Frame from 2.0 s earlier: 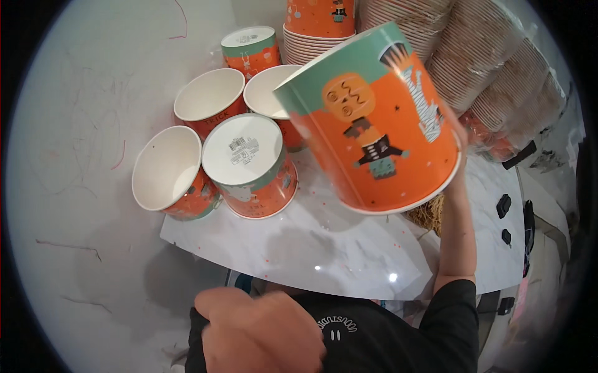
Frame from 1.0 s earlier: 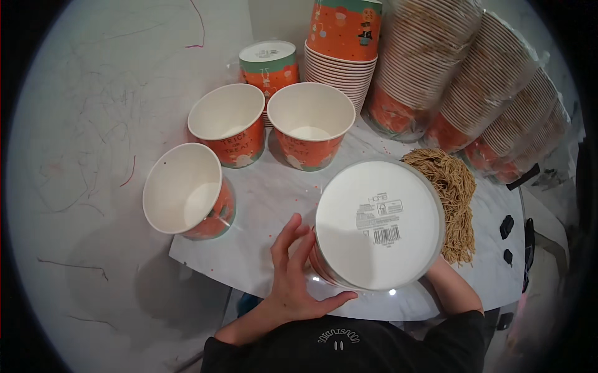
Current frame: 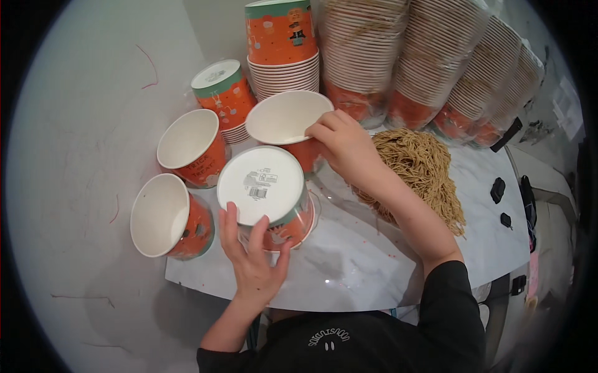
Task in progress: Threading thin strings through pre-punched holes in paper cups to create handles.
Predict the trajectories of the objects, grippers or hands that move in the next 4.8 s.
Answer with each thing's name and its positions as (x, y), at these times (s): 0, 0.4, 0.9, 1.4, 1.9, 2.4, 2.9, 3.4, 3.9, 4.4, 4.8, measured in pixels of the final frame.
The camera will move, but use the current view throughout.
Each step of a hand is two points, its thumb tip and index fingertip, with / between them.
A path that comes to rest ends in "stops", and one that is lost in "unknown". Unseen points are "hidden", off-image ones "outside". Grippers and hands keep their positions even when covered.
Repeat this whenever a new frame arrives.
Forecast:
orange and green Halloween paper cup: (266, 196) (257, 160) (269, 128) (266, 136) stops
orange and green Halloween paper cup: (291, 126) (389, 95) (323, 202) (337, 204) stops
thin tan twine string: hidden hidden hidden hidden hidden hidden hidden hidden hidden (378, 159) (357, 165)
left hand: (283, 243)/(265, 219) (259, 193)/(244, 160) (243, 150)/(242, 117) (270, 274)/(284, 289) (380, 343)/(368, 358) (373, 177)/(367, 155) (368, 165)/(366, 159) (351, 193)/(347, 167) (328, 268)/(343, 237) (342, 190)/(342, 166) (357, 177)/(361, 179)
right hand: (323, 147)/(313, 134) (429, 126)/(432, 107) (368, 234)/(357, 221) (396, 145)/(397, 141) (395, 139)/(396, 134) (383, 156)/(382, 151) (372, 147)/(352, 139) (413, 148)/(411, 143) (396, 165)/(390, 158) (382, 158)/(378, 154) (372, 162)/(370, 156)

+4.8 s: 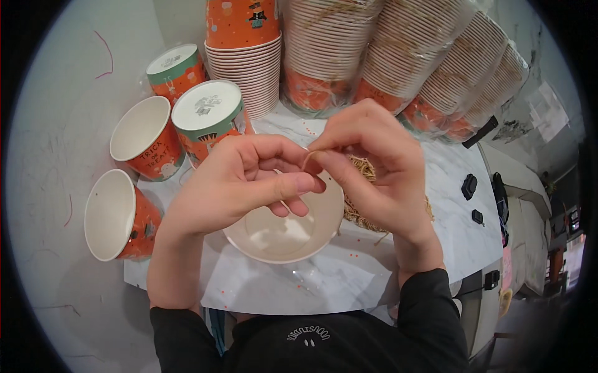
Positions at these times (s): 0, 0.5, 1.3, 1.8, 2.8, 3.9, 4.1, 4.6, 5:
orange and green Halloween paper cup: (283, 219) (283, 219) (283, 219) (283, 219) (278, 192) (283, 173) (283, 173) (279, 173) (263, 176)
thin tan twine string: (309, 159) (285, 111) (302, 197) (326, 178) hidden (305, 151) (305, 151) (299, 149) (291, 151)
left hand: (309, 173)/(315, 174) (146, 95)/(161, 91) (292, 171)/(297, 168) (301, 154)/(294, 173) (341, 237)/(332, 198) (280, 165)/(291, 126) (281, 165)/(292, 129) (281, 148)/(293, 131) (280, 147)/(282, 144)
right hand: (328, 155)/(325, 148) (345, 159)/(344, 155) (299, 176)/(287, 152) (327, 158)/(326, 152) (491, 119)/(495, 105) (308, 136)/(311, 131) (308, 136)/(310, 131) (306, 137)/(307, 132) (299, 147)/(297, 140)

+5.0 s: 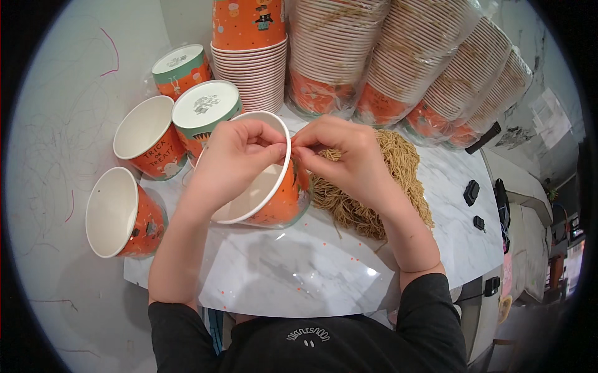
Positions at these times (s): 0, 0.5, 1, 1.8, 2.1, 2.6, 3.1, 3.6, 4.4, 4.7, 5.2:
orange and green Halloween paper cup: (266, 179) (274, 174) (232, 192) (319, 226) (325, 236) (321, 230) (320, 234) (302, 210) (292, 227) stops
thin tan twine string: (294, 154) (311, 133) (298, 161) (293, 168) (301, 178) (294, 155) (286, 148) (295, 139) (291, 149) (287, 151) (290, 160)
left hand: (284, 150)/(286, 147) (289, 147)/(285, 139) (282, 154)/(277, 147) (282, 157)/(276, 165) (305, 156)/(311, 176) (286, 120)/(301, 117) (274, 114)/(282, 111) (283, 123)/(284, 118) (281, 158)/(292, 139) (290, 160)/(288, 146) (285, 156)/(289, 149)
right hand: (303, 151)/(301, 144) (319, 134)/(312, 126) (284, 168)/(283, 154) (308, 163)/(303, 157) (312, 181)/(307, 175) (312, 175)/(310, 171) (299, 163)/(299, 162) (311, 129)/(312, 126) (291, 154)/(285, 152) (292, 153)/(288, 148) (295, 161)/(302, 149)

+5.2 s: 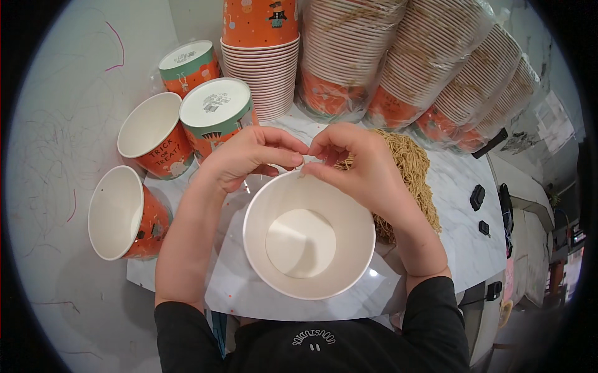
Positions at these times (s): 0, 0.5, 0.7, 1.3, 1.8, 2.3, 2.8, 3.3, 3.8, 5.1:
thin tan twine string: (305, 162) (298, 162) (299, 165) (299, 164) (307, 159) (305, 155) (306, 156) (308, 154) (308, 150) (296, 149)
left hand: (300, 158)/(303, 150) (297, 147)/(300, 154) (299, 146)/(301, 152) (304, 152)/(304, 147) (303, 149)/(297, 132) (304, 148)/(288, 133) (302, 149)/(286, 136) (301, 149)/(295, 139) (297, 153)/(298, 152) (289, 139)/(288, 142)
right hand: (311, 164)/(318, 152) (303, 167)/(309, 156) (302, 165)/(313, 155) (307, 166)/(312, 158) (312, 153)/(316, 154) (308, 149)/(308, 154) (308, 151)/(309, 154) (309, 149)/(309, 155) (310, 144)/(310, 151) (313, 162)/(316, 158)

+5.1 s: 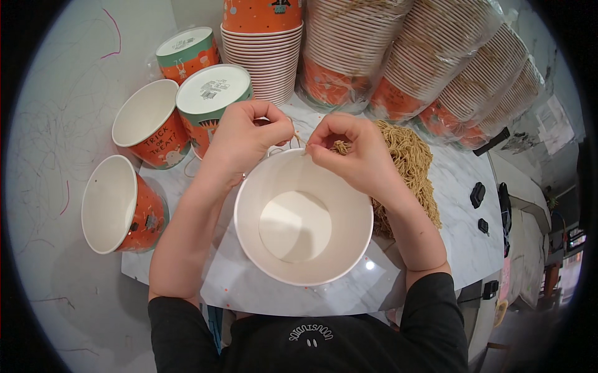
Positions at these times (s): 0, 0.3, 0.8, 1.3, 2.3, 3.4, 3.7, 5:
orange and green Halloween paper cup: (304, 217) (304, 217) (304, 217) (304, 217) (286, 167) (306, 192) stops
thin tan twine string: (296, 138) (296, 140) (301, 135) (325, 126) (352, 96) (319, 183) (334, 167) (331, 159)
left hand: (290, 128)/(288, 131) (289, 122)/(287, 124) (302, 110)/(293, 96) (305, 146)/(300, 142) (217, 118)/(218, 118) (311, 154)/(326, 138) (303, 146)/(320, 138) (327, 154)/(319, 125)
right hand: (314, 152)/(317, 149) (314, 157)/(317, 150) (305, 150)/(308, 146) (353, 89)/(327, 100) (434, 78)/(422, 76) (340, 152)/(335, 152) (337, 147)/(336, 139) (348, 141)/(352, 131)

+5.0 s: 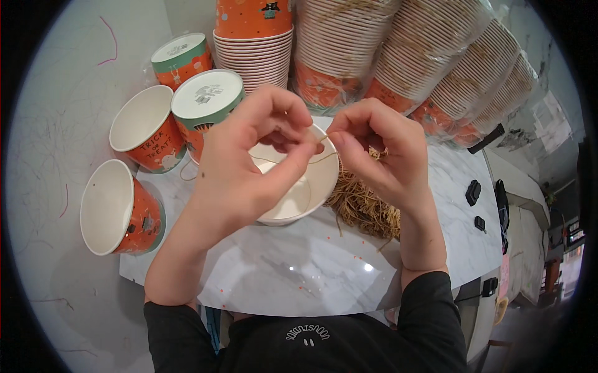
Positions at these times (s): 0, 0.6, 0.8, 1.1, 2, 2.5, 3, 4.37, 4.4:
orange and green Halloween paper cup: (294, 179) (303, 168) (303, 149) (299, 151) (304, 159) (304, 160) (296, 164) (321, 210) (322, 208)
thin tan twine string: (320, 159) (319, 171) (319, 163) (314, 160) (318, 155) (317, 155) (315, 159) (291, 226) (292, 216)
left hand: (315, 154)/(307, 126) (292, 170)/(304, 144) (289, 165)/(300, 128) (287, 162)/(296, 120) (298, 166)/(302, 125) (301, 172)/(310, 129) (300, 145)/(310, 139) (316, 161)/(304, 160) (314, 160)/(301, 156)
right hand: (336, 141)/(339, 131) (344, 162)/(344, 149) (339, 157)/(337, 148) (328, 160)/(330, 148) (326, 138)/(334, 128) (332, 139)/(331, 131) (327, 147)/(325, 137) (336, 156)/(335, 146) (338, 156)/(337, 145)

